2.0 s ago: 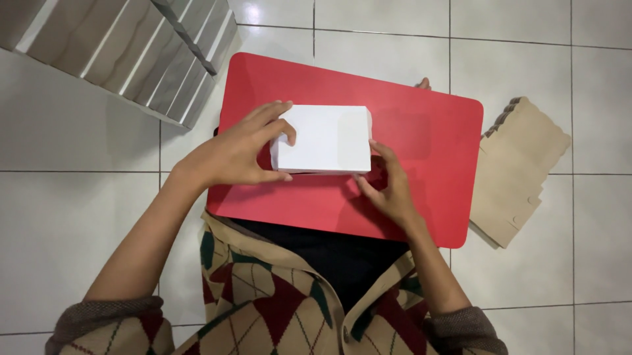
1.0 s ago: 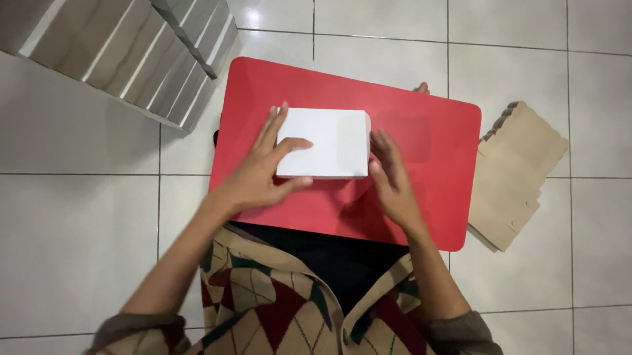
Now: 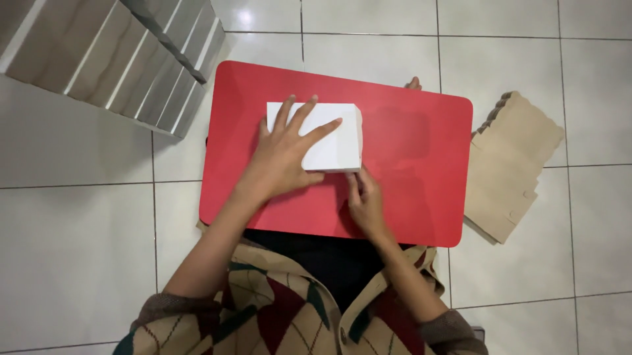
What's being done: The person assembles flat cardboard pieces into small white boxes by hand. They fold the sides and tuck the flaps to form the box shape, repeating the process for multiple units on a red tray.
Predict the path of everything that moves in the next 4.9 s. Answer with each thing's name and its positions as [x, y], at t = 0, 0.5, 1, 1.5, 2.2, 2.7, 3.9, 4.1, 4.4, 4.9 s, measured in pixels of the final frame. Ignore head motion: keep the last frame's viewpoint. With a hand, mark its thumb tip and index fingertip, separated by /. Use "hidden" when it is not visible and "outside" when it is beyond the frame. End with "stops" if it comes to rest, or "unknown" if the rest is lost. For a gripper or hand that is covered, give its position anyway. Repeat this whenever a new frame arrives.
small white cardboard box: [316, 137] [315, 136] [308, 136] [308, 138] outside [262, 12] [266, 16] stops
brown and white scalloped cardboard box blank: [510, 166] [510, 166] [510, 166] [510, 166] [510, 166] [510, 166] [510, 166] [510, 166] outside outside
left hand: [319, 183]/[339, 125] [337, 186]/[340, 130] [279, 140]/[264, 107] [270, 145]/[250, 112] outside [247, 36]/[231, 11] [311, 39]/[303, 15] [323, 76]/[315, 34] [315, 65]/[314, 47] [307, 66]/[310, 68]
right hand: [348, 175]/[347, 156] [348, 178]/[356, 148] [343, 141]/[350, 109] [350, 150]/[354, 139] outside [286, 24]/[290, 8] [354, 43]/[366, 22] [342, 32]/[357, 14] [348, 24]/[364, 12] [343, 16]/[350, 4]

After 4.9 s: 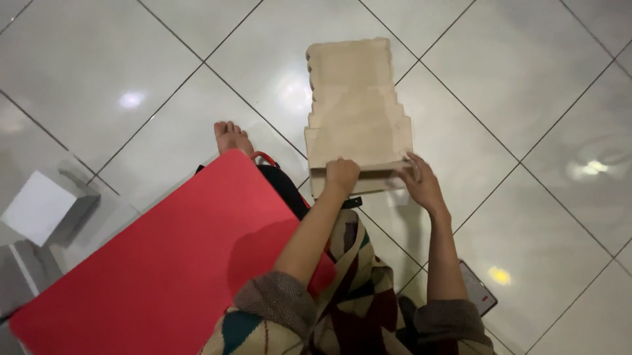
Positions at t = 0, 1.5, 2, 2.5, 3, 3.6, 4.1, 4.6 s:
brown and white scalloped cardboard box blank: [355, 110] [384, 323] [381, 325] [379, 347] outside [358, 349] [357, 345] [356, 342]
left hand: [345, 174]/[348, 177] outside/[369, 352] outside/[307, 335] outside [293, 347]/[289, 309] [342, 341]/[348, 309] [330, 324]/[332, 291] [358, 308]/[370, 294]
right hand: [399, 168]/[408, 152] outside outside outside outside [392, 354]/[405, 325] [397, 354]/[409, 329] [394, 328]/[396, 295]

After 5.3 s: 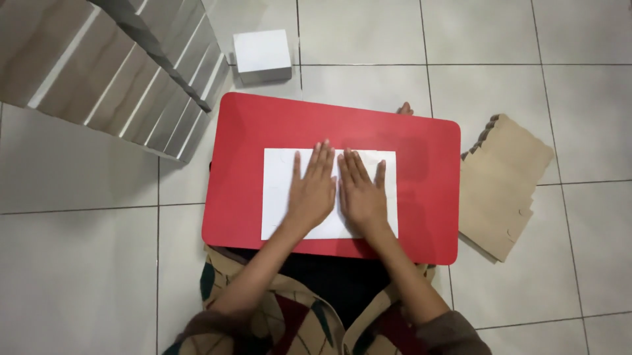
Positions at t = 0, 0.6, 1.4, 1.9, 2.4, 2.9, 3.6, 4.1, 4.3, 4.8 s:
brown and white scalloped cardboard box blank: [330, 193] [333, 193] [324, 181] [319, 179] [315, 176] [328, 165] [321, 159] [311, 160] [309, 153] [303, 142]
left hand: [335, 179]/[333, 150] [307, 148]/[300, 146] [262, 108]/[266, 81] [365, 267]/[352, 205] [367, 271]/[373, 259] [350, 260]/[349, 243] [345, 214]/[340, 202] [353, 203]/[340, 186] [345, 195]/[335, 192] [334, 184]/[327, 176]
right hand: [339, 182]/[340, 156] [389, 170]/[426, 143] [403, 220]/[390, 221] [379, 221]/[394, 201] [381, 211]/[386, 202] [389, 179]/[403, 169] [363, 192]/[368, 193] [345, 214]/[349, 205] [346, 215]/[358, 205] [355, 200]/[359, 202]

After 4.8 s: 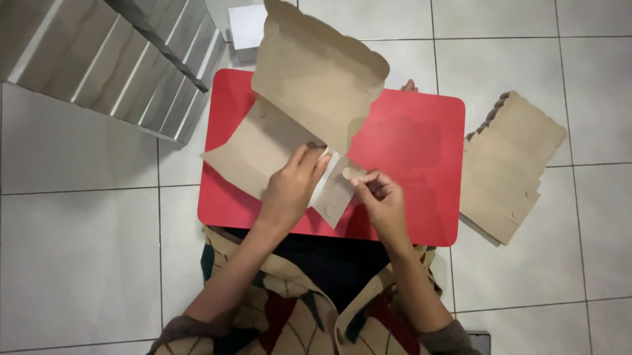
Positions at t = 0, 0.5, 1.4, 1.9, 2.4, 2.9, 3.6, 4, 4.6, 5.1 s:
brown and white scalloped cardboard box blank: [298, 120] [267, 137] [264, 152] [266, 155] [275, 158] [284, 150] [275, 149] [274, 147] [286, 133] [297, 106]
left hand: [329, 163]/[323, 154] [321, 177]/[318, 168] [291, 172]/[309, 156] [307, 174]/[305, 150] [309, 166]/[298, 142] [309, 162]/[315, 155] [328, 143]/[328, 157] [345, 154]/[321, 156] [327, 157]/[311, 123] [324, 180]/[325, 160]
right hand: [352, 180]/[357, 182] [334, 169]/[344, 176] [330, 168]/[338, 172] [333, 166]/[334, 161] [322, 173]/[364, 140] [317, 173]/[339, 135] [345, 157]/[345, 156] [345, 152]/[343, 154] [332, 163]/[337, 163] [347, 171]/[365, 151]

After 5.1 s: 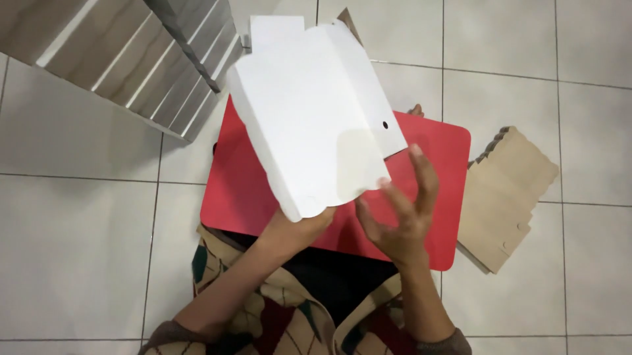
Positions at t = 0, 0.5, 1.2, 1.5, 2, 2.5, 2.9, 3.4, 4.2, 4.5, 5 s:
brown and white scalloped cardboard box blank: [316, 120] [337, 140] [318, 138] [306, 141] [304, 138] [298, 133] [333, 172] [350, 158] [352, 160] [350, 159] [343, 159]
left hand: [334, 195]/[338, 176] [329, 186]/[332, 163] [347, 188]/[349, 178] [346, 187]/[347, 178] [339, 190]/[344, 175] [337, 187]/[334, 181] [280, 202]/[272, 204] [301, 182]/[303, 157] [315, 205]/[334, 180] [321, 205]/[339, 189] [309, 217]/[314, 213]
right hand: [358, 189]/[382, 172] [367, 182]/[364, 188] [352, 188]/[355, 192] [347, 184]/[352, 189] [340, 189]/[347, 189] [330, 199]/[353, 187] [409, 158]/[399, 131] [358, 196]/[359, 190] [356, 183]/[354, 194] [344, 183]/[347, 188] [393, 174]/[394, 166]

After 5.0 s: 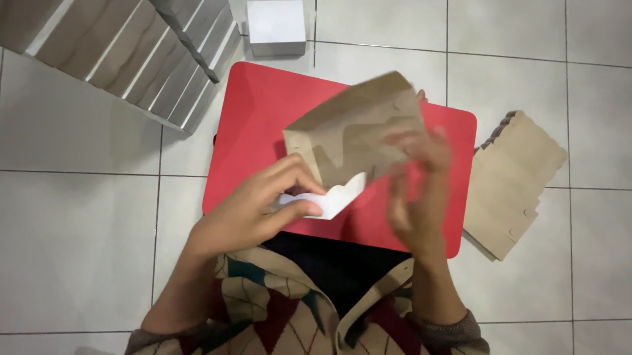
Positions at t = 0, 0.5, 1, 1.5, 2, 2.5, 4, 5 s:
brown and white scalloped cardboard box blank: [351, 146] [336, 183] [321, 191] [327, 185] [310, 164] [298, 155] [302, 150] [307, 157]
left hand: [316, 206]/[321, 203] [297, 249]/[332, 223] [326, 170]/[331, 166] [338, 178]/[325, 160] [327, 175]/[322, 160] [335, 176]/[329, 173] [342, 180]/[341, 166] [342, 191]/[340, 179]
right hand: [402, 161]/[403, 152] [408, 162]/[412, 144] [389, 181]/[394, 156] [350, 185]/[383, 166] [336, 221]/[354, 176] [355, 179]/[358, 182] [338, 176]/[349, 177] [340, 179]/[367, 158]

